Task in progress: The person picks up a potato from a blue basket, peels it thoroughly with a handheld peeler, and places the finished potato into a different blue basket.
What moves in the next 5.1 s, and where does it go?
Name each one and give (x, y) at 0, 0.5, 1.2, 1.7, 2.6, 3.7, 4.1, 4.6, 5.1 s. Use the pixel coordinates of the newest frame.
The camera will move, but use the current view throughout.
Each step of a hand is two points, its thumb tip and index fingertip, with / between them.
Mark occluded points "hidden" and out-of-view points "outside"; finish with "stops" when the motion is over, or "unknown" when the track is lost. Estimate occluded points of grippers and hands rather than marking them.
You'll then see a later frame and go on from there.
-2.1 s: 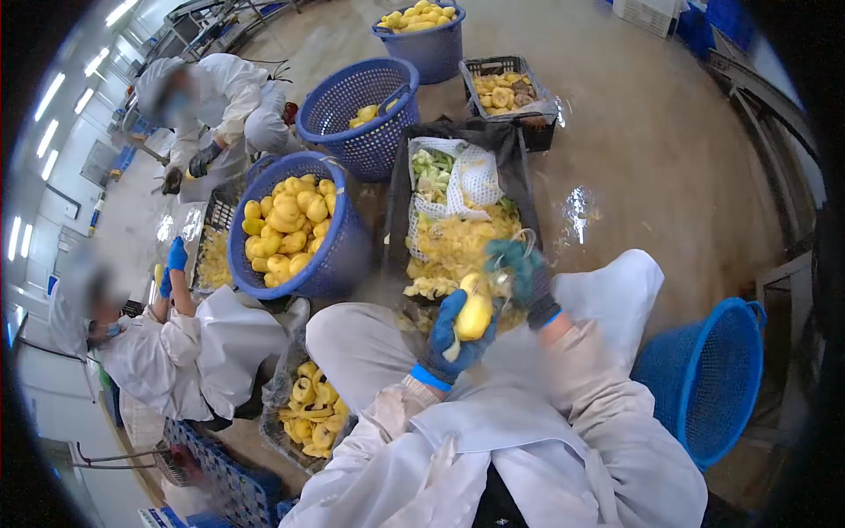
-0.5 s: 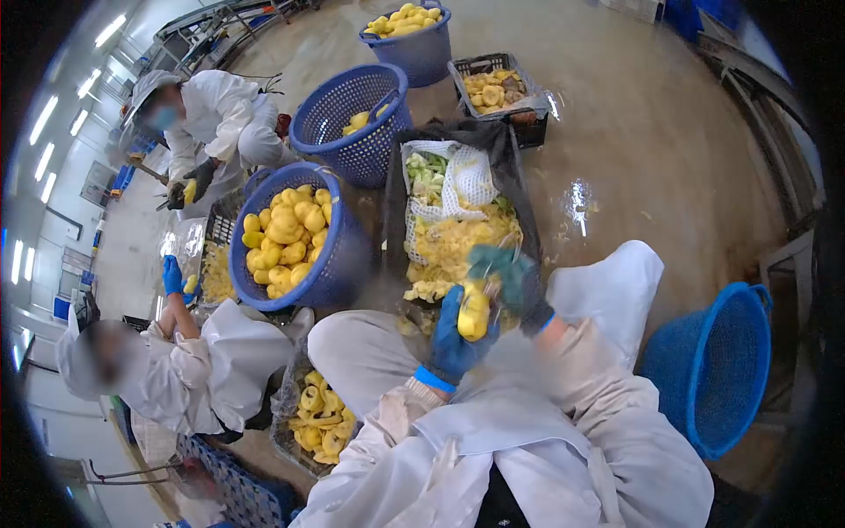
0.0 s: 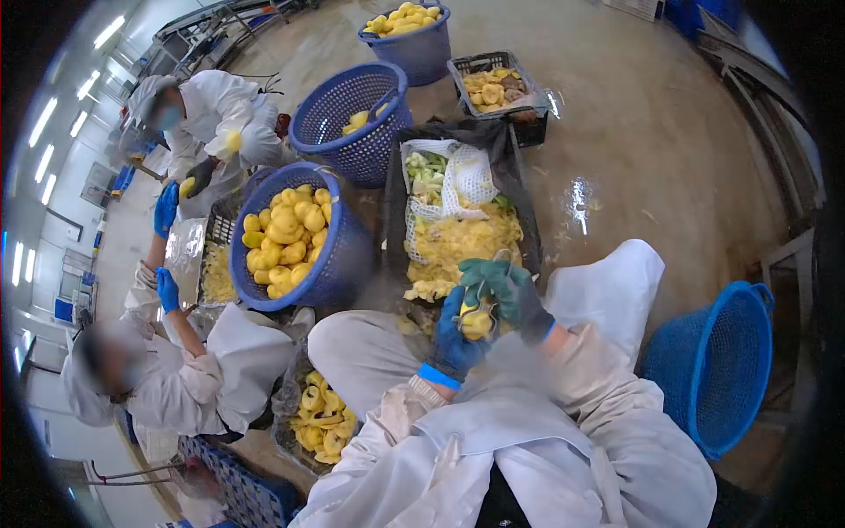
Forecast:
small oblong yellow potato: (475, 321) (477, 316) (477, 320) (478, 316) (488, 313) (476, 314) (463, 297) (464, 299) (484, 315)
metal handheld peeler: (482, 301) (506, 264) (483, 285) (493, 286) (513, 259) (523, 261) (490, 288) (509, 275) (512, 263)
left hand: (486, 311)/(477, 288) (494, 323)/(474, 291) (462, 302)/(481, 292) (478, 316)/(480, 295) (484, 312)/(490, 291) (464, 299)/(483, 292) (459, 295)/(467, 285) (450, 291)/(463, 279) (483, 317)/(484, 289)
right hand: (502, 260)/(490, 254) (524, 228)/(508, 235) (490, 262)/(476, 264) (503, 261)/(484, 262) (529, 229)/(512, 234) (528, 242)/(509, 238) (503, 261)/(490, 260) (516, 245)/(500, 249) (513, 241)/(497, 244)

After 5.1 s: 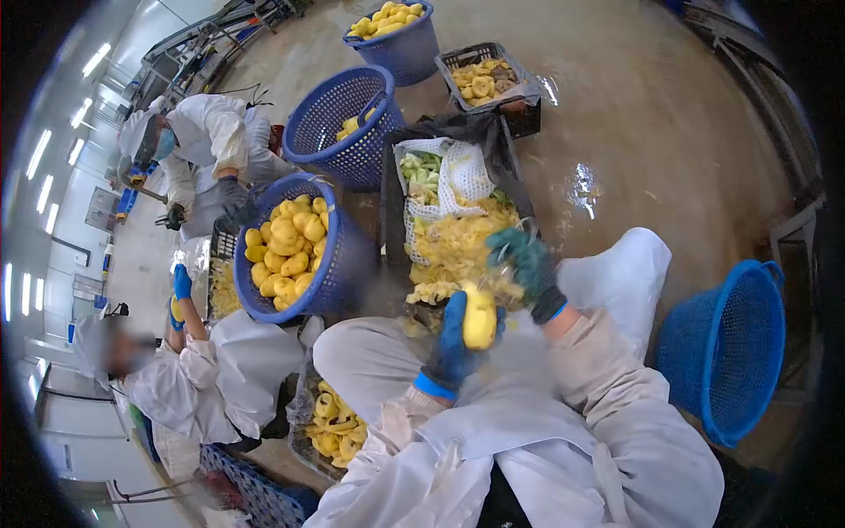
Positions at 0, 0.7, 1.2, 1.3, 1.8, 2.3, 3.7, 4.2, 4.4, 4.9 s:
metal handheld peeler: (507, 263) (521, 252) (526, 249) (525, 251) (480, 292) (488, 280) (521, 259) (520, 260) (513, 262) (497, 275)
left hand: (477, 321)/(479, 291) (490, 323)/(479, 294) (497, 329)/(475, 290) (491, 323)/(476, 291) (495, 325)/(472, 289) (506, 325)/(479, 290) (499, 320)/(479, 287) (489, 317)/(467, 286) (492, 316)/(465, 284) (486, 320)/(465, 291)
right hand: (506, 240)/(491, 244) (523, 232)/(502, 233) (532, 218)/(513, 217) (533, 222)/(515, 218) (494, 264)/(477, 259) (503, 247)/(489, 245) (522, 232)/(508, 232) (535, 228)/(512, 234) (528, 234)/(508, 238) (512, 237)/(488, 251)

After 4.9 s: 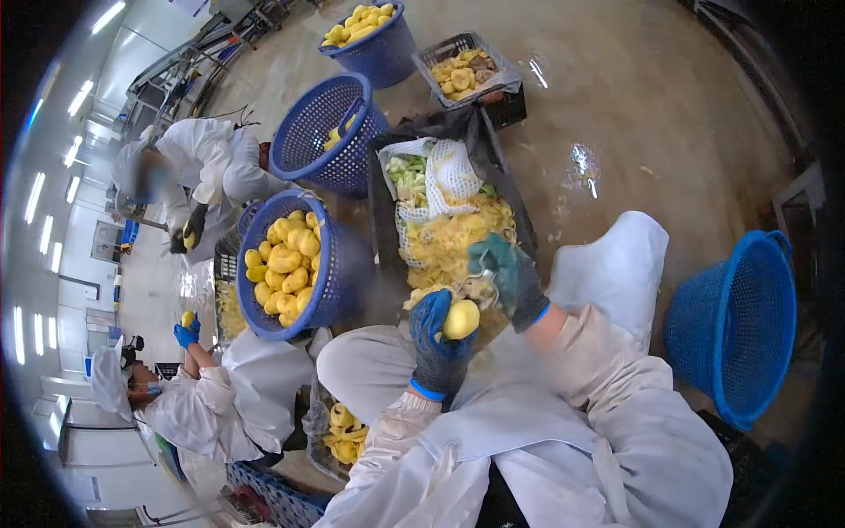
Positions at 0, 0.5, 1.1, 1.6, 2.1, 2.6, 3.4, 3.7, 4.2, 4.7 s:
small oblong yellow potato: (459, 319) (446, 311) (460, 314) (455, 310) (458, 309) (469, 318) (267, 128) hidden hidden hidden
metal handheld peeler: (483, 279) (485, 279) (479, 289) (512, 251) (515, 247) (509, 252) (512, 255) (500, 253) (493, 257) (477, 259)
large oval yellow potato: hidden hidden hidden hidden hidden hidden hidden hidden (276, 307) (350, 269)
left hand: (475, 326)/(449, 299) (428, 302)/(439, 288) (464, 309)/(456, 288) (453, 303)/(447, 291) (445, 294)/(448, 289) (484, 318)/(468, 290) (331, 213)/(329, 205) (283, 281)/(271, 287) (281, 284)/(267, 297) (317, 269)/(347, 247)
right hand: (494, 237)/(472, 254) (489, 252)/(476, 253) (487, 255)/(471, 261) (519, 223)/(502, 224) (523, 219)/(504, 218) (519, 222)/(497, 228) (514, 218)/(503, 228) (500, 221)/(494, 227) (492, 224)/(485, 233) (472, 227)/(460, 229)

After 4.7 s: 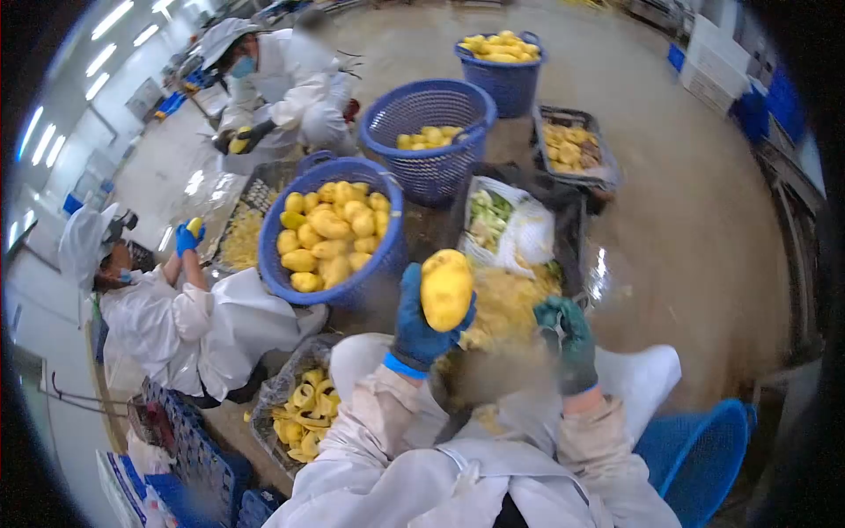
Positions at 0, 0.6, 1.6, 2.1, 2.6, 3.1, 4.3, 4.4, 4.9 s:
metal handheld peeler: (556, 335) (542, 327) (560, 327) (575, 327) (529, 359) (562, 343) (556, 336) (579, 328) (577, 344)
large oval yellow potato: (446, 289) (515, 370) (507, 369) (514, 381) (520, 390) (522, 396) stops
left hand: (412, 271)/(452, 266) (495, 341)/(525, 339) (499, 352)/(515, 341) (509, 372)/(521, 349) (533, 408)/(532, 365) (529, 410)/(532, 367) (527, 417)/(529, 376) (525, 414)/(527, 368) (524, 410)/(528, 367)
right hand: (567, 308)/(553, 303) (547, 306)/(537, 304) (564, 309)/(556, 301) (595, 297)/(579, 295) (527, 340)/(516, 336) (569, 324)/(557, 319) (557, 326)/(550, 319) (586, 306)/(577, 300) (589, 306)/(576, 310)

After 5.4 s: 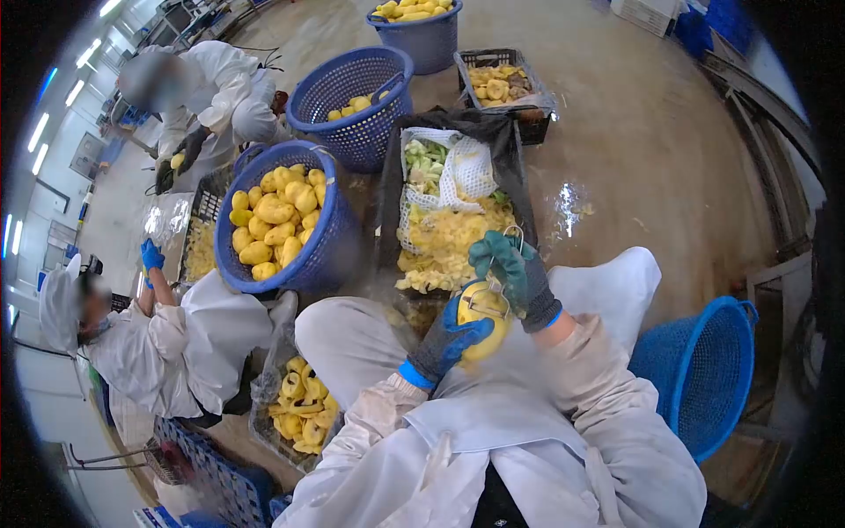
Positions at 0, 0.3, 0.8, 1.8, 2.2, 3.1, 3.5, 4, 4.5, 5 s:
metal handheld peeler: (495, 275) (526, 249) (504, 275) (529, 251) (514, 247) (512, 271) (509, 275) (511, 279) (509, 302) (524, 270)
large oval yellow potato: (482, 321) (484, 326) (485, 325) (486, 331) (494, 338) (488, 334) (494, 347) (487, 344) (474, 321) (475, 313)
left hand: (489, 329)/(486, 291) (492, 336)/(486, 295) (489, 337)/(489, 300) (489, 339)/(488, 301) (500, 350)/(494, 305) (497, 345)/(488, 304) (500, 355)/(495, 319) (495, 354)/(486, 308) (463, 310)/(483, 297) (455, 295)/(478, 283)
right hand: (490, 244)/(478, 251) (529, 219)/(520, 217) (513, 240)/(507, 240) (527, 225)/(518, 226) (509, 228)/(502, 231) (510, 238)/(500, 238) (511, 245)/(508, 248) (524, 247)/(516, 250) (521, 255)/(514, 258) (539, 231)/(529, 239)

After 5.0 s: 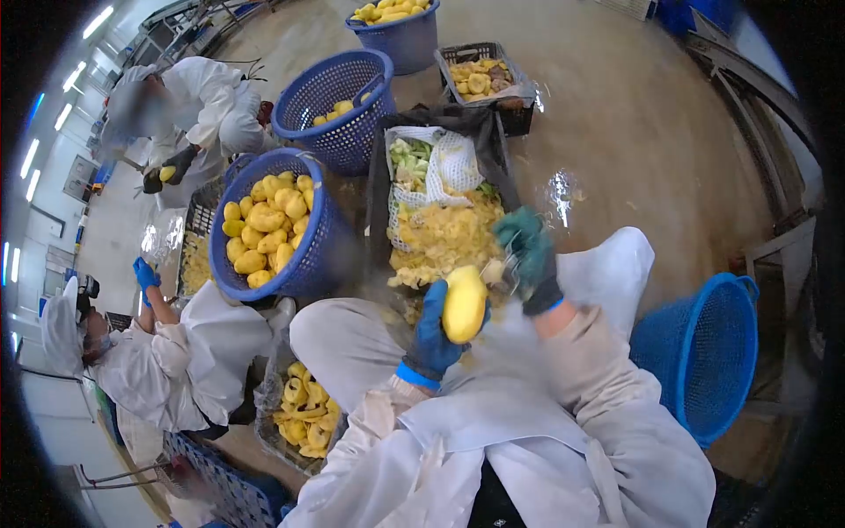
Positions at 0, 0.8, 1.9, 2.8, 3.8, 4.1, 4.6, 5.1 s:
metal handheld peeler: (511, 257) (516, 247) (511, 250) (518, 241) (494, 256) (514, 248) (525, 228) (504, 259)
large oval yellow potato: (463, 304) (465, 306) (457, 300) (466, 300) (465, 305) (458, 300) (465, 298) (455, 287)
left hand: (442, 286)/(465, 274) (446, 286)/(477, 279) (469, 304)/(457, 274) (441, 283)/(477, 275) (475, 325)/(444, 262) (462, 305)/(458, 263) (439, 284)/(470, 272) (441, 277)/(458, 265)
right hand: (523, 217)/(514, 226) (525, 216)/(513, 215) (524, 213)/(511, 216) (535, 203)/(523, 205) (503, 223)/(499, 230) (514, 222)/(509, 222) (536, 195)/(524, 200) (524, 223)/(509, 223)

